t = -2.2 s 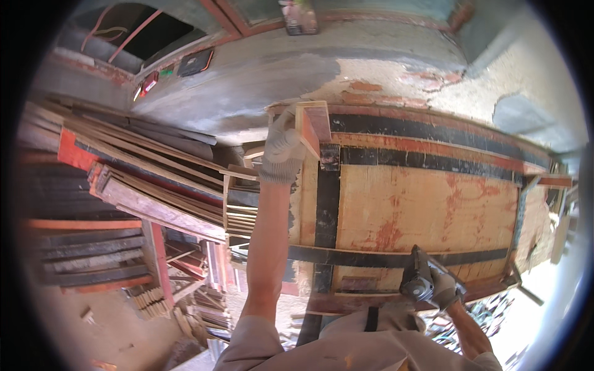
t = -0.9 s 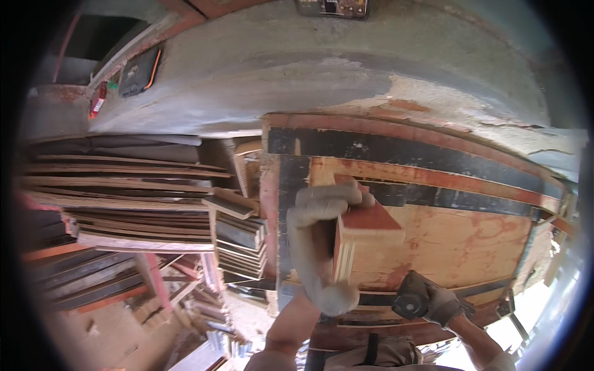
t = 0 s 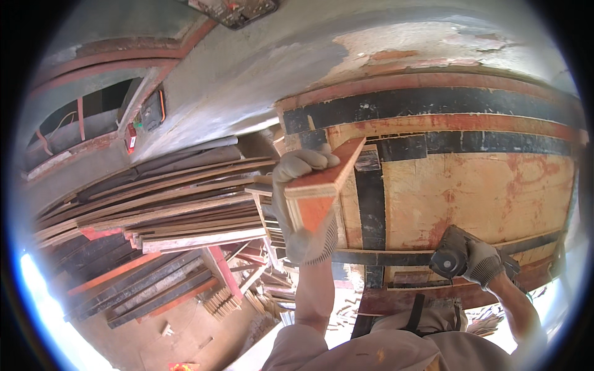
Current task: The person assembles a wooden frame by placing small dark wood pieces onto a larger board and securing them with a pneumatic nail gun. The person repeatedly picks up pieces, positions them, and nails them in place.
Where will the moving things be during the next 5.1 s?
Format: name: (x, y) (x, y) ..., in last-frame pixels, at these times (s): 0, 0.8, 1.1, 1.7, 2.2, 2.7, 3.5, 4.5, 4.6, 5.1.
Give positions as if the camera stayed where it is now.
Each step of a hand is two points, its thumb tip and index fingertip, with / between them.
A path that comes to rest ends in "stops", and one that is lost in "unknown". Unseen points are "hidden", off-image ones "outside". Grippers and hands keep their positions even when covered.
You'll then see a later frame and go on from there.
black pneumatic nail gun: (450, 255) (444, 250) (447, 247) (454, 243) (460, 267) (411, 275) (394, 271) (390, 298) stops
left hand: (303, 234)/(304, 157) (301, 178)/(286, 156) (396, 259)/(394, 255) (378, 271)/(371, 270) (372, 277)/(366, 277) (372, 276)/(368, 276) (374, 274)/(368, 274) (325, 363)/(354, 360) (325, 361)/(355, 358) (327, 355)/(356, 352)
right hand: (455, 266)/(467, 255) (456, 259)/(460, 254) (459, 257)/(463, 253) (462, 254)/(465, 255) (455, 274)/(461, 274) (419, 288)/(425, 291) (406, 279)/(413, 281) (409, 304)/(415, 308) stops

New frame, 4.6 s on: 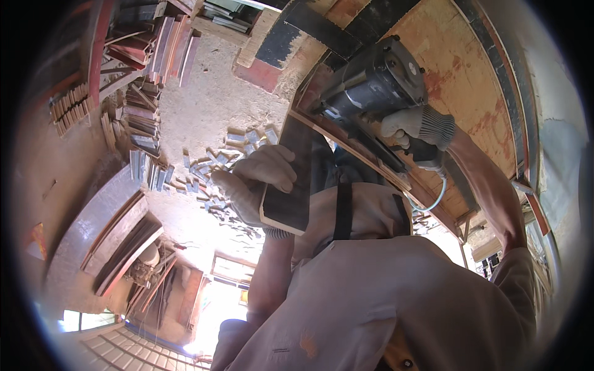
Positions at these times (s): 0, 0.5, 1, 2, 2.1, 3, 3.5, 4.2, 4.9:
black pneumatic nail gun: (379, 93) (380, 98) (444, 252) (366, 264) (376, 263) (482, 232) stops
scuffed grey-black plywood slat: hidden hidden hidden hidden hidden (520, 225) (521, 222) (492, 224) (499, 151)
plain black plywood slat: hidden hidden hidden hidden hidden hidden hidden (480, 206) (487, 150)
left hand: (212, 180)/(283, 189) (214, 170)/(282, 176) (218, 144)/(269, 150) (433, 173)/(416, 167) (427, 163)/(416, 161) (464, 253)/(461, 246) (467, 255)/(462, 250) (473, 267)/(471, 263) (443, 241)/(437, 236)
right hand: (383, 126)/(394, 135) (386, 125)/(396, 129) (416, 238)/(419, 233) (349, 261)/(347, 259) (360, 259)/(357, 258) (475, 224)/(480, 223) (511, 218)/(512, 227) (472, 262)/(481, 244) (506, 202)/(502, 201)

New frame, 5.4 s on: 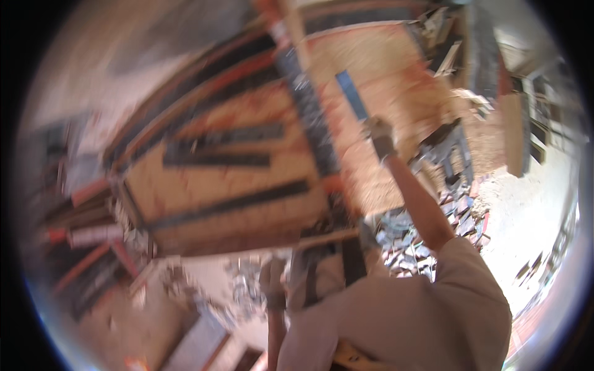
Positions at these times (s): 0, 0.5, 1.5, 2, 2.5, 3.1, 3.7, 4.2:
long black plywood strip: (227, 206) (209, 215) (120, 123) (158, 70) (153, 81) (129, 92) (114, 106) (123, 93)
left hand: (277, 267)/(280, 264) (264, 279)/(266, 271) (95, 150)/(99, 155) (113, 120)/(111, 114) (106, 125)/(111, 121) outside outside outside
right hand: (365, 117)/(361, 118) (306, 190)/(300, 180) (350, 20)/(349, 22) (298, 1)/(304, 12) (272, 1)/outside (261, 2)/outside (254, 8)/(268, 4) (426, 154)/(453, 141)

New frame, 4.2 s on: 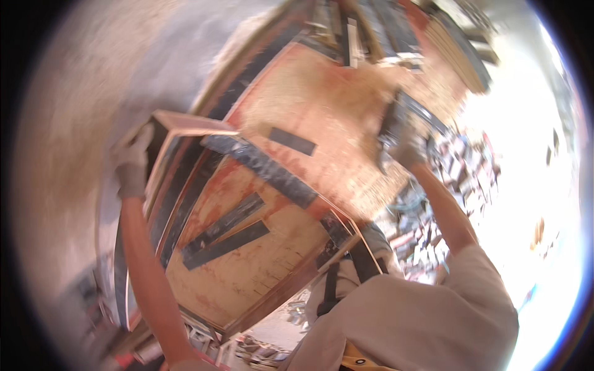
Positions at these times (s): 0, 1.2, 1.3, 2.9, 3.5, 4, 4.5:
black pneumatic nail gun: (405, 123) (188, 43) (188, 44) (169, 39) (162, 55) (152, 69) (412, 152)
long black plywood strip: (122, 237) (140, 216) (140, 216) (140, 219) (140, 213) (139, 213) (124, 207)
left hand: (147, 127)/(147, 122) (159, 111)/(161, 112) (160, 111)/(161, 112) (159, 119)/(160, 116) (158, 117)/(158, 117) (151, 116)/(143, 103) (271, 157)/(280, 137)
right hand: (383, 141)/(400, 113) (201, 82)/(214, 81) (200, 82)/(210, 81) (162, 65)/(171, 74) (142, 82)/(161, 93) (136, 92)/(153, 100) (401, 167)/(410, 173)

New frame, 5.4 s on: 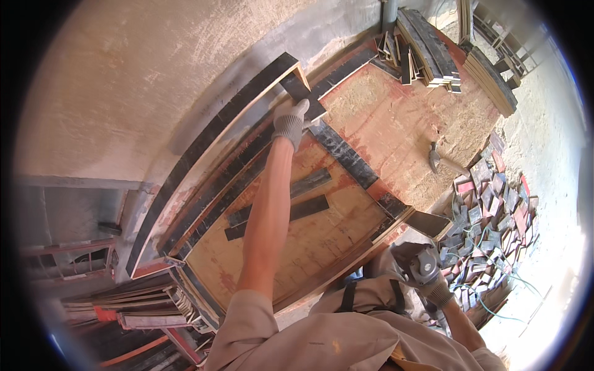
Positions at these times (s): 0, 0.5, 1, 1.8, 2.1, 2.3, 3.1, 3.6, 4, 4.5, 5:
black pneumatic nail gun: (418, 266) (361, 164) (327, 107) (321, 110) (318, 110) (319, 109) (418, 144) outside (319, 21) (311, 21) (311, 21)
short black plywood piece: (303, 96) (304, 85) stops
left hand: (306, 100)/(307, 100) (300, 87)/(302, 90) (297, 86)/(298, 94) (289, 92)/(293, 59) (292, 93)/(297, 58) (286, 93)/(296, 58) (279, 82)/(277, 86) (268, 74)/(307, 73) (266, 78)/(303, 72) (269, 76)/(306, 74) (274, 77)/(309, 76)
right hand: (412, 285)/(410, 272) (351, 183)/(349, 182) (315, 114)/(325, 128) (312, 119)/(305, 113) (313, 118)/(313, 122) (313, 120)/(308, 119) (402, 161)/(392, 142) (389, 23)/(393, 35) (329, 43)/(339, 41) (322, 42)/(330, 44) (328, 43)/(337, 40)

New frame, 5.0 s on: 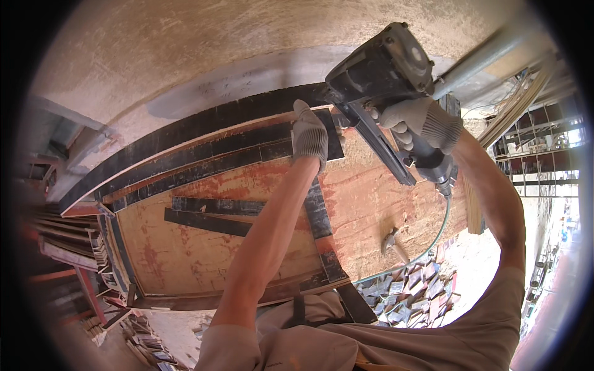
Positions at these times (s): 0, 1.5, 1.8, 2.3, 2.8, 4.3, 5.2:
black pneumatic nail gun: (385, 85) (355, 360) (369, 342) (390, 310) (408, 277) (395, 273) (415, 214)
scuffed grey-black plywood slat: (227, 206) (227, 206) (227, 206) (240, 216) (265, 285) (361, 244) (357, 241)
plain black plywood slat: (216, 224) (217, 228) (215, 237) (224, 249) stops
short black plywood piece: (329, 134) (327, 146) (327, 146) (327, 146) (327, 146) hidden hidden
left hand: (298, 101)/(332, 119) (252, 232)/(249, 213) (234, 240)/(237, 217) (226, 217)/(225, 196) (250, 262)/(263, 258) (340, 238)/(322, 218) (335, 238)/(324, 218)
right hand: (382, 120)/(393, 126) (359, 346)/(359, 349) (338, 352)/(338, 354) (364, 336)/(364, 338) (396, 289)/(398, 289) (387, 289)/(388, 286) (404, 226)/(404, 225)

